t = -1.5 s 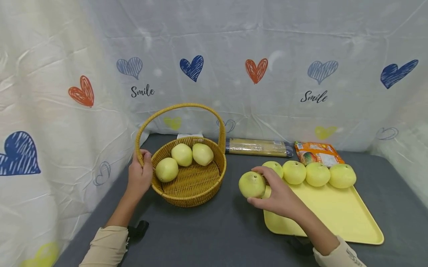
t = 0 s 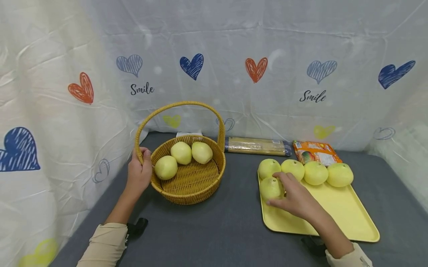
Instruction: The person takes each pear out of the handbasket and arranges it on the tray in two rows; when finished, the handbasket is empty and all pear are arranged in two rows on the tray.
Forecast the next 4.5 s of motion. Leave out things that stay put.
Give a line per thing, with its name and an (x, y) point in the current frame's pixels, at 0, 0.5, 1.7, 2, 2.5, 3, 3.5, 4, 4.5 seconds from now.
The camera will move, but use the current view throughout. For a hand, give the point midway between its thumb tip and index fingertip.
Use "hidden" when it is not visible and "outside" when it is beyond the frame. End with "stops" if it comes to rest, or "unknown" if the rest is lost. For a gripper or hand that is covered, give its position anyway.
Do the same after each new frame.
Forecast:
yellow-green pear: (202, 152) (202, 152) (202, 152) (201, 152) (201, 157) (198, 158) (198, 157) (196, 159) (199, 162)
right hand: (268, 189) (268, 187) (197, 159) (193, 154) (195, 157) (195, 159) (195, 157) (194, 158) (196, 161)

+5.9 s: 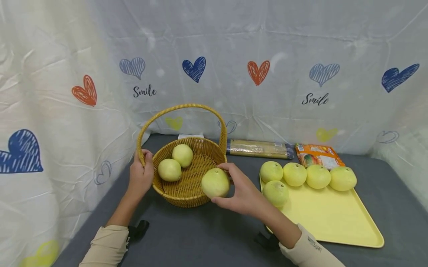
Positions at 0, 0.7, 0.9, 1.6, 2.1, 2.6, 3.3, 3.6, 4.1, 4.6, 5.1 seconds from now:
yellow-green pear: (215, 183) (229, 195) (235, 197) (255, 199) (277, 191) (295, 180) (304, 185) (303, 191) (299, 194) (300, 197) (300, 197)
right hand: (213, 183) (226, 194) (232, 197) (253, 200) (276, 190) (294, 181) (300, 183) (300, 189) (297, 193) (296, 195) (288, 187)

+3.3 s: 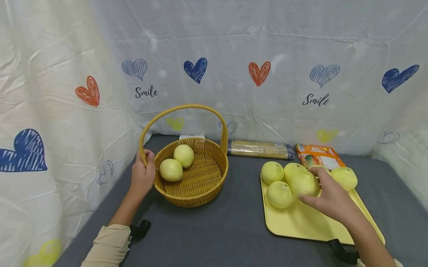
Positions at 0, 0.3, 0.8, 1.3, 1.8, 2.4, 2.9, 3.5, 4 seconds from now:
yellow-green pear: (305, 185) (304, 191) (300, 194) (301, 197) stops
yellow-green pear: (184, 156) (184, 156) (184, 156) (184, 156) (184, 156) (184, 156) (184, 156) (183, 155) (193, 153)
right hand: (301, 183) (301, 189) (298, 193) (297, 195) (289, 187) (234, 173) (193, 169) (185, 162) (191, 157)

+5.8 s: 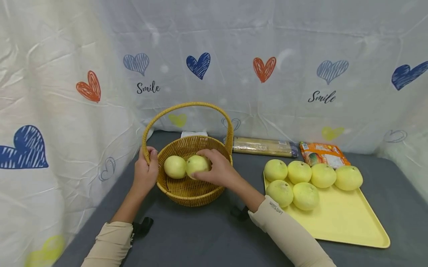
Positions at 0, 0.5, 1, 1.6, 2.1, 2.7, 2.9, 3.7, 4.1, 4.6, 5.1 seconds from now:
yellow-green pear: (197, 167) (202, 175) (204, 182) (216, 188) (223, 193) (238, 197) (245, 198) (289, 197) (326, 185) (338, 190) (331, 196)
right hand: (193, 165) (197, 172) (200, 178) (212, 184) (218, 189) (234, 193) (241, 194) (288, 193) (324, 181) (337, 184) (332, 191)

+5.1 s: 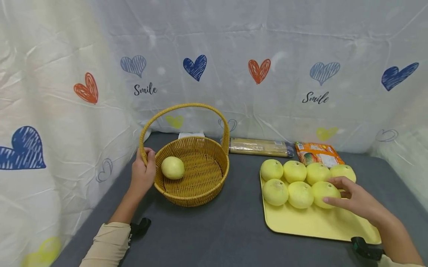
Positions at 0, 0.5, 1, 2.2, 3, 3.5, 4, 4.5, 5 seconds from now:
yellow-green pear: (173, 168) (173, 168) (173, 168) (173, 166) (205, 162) (194, 168) (189, 170) (192, 162) (199, 167)
right hand: (326, 189) (328, 190) (315, 179) (176, 179) (196, 165) (186, 170) (184, 170) (187, 162) (195, 165)

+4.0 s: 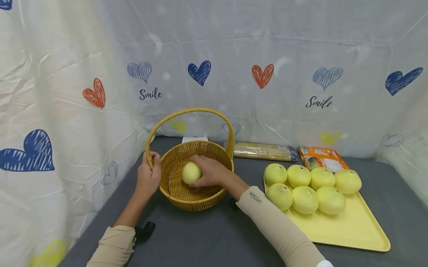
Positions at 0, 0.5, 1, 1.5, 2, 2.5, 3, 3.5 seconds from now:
yellow-green pear: (193, 174) (195, 165) (203, 170) (223, 171) (251, 172) (293, 170) (342, 176) (359, 186)
right hand: (188, 173) (191, 165) (199, 168) (217, 170) (244, 169) (287, 168) (336, 174) (357, 182)

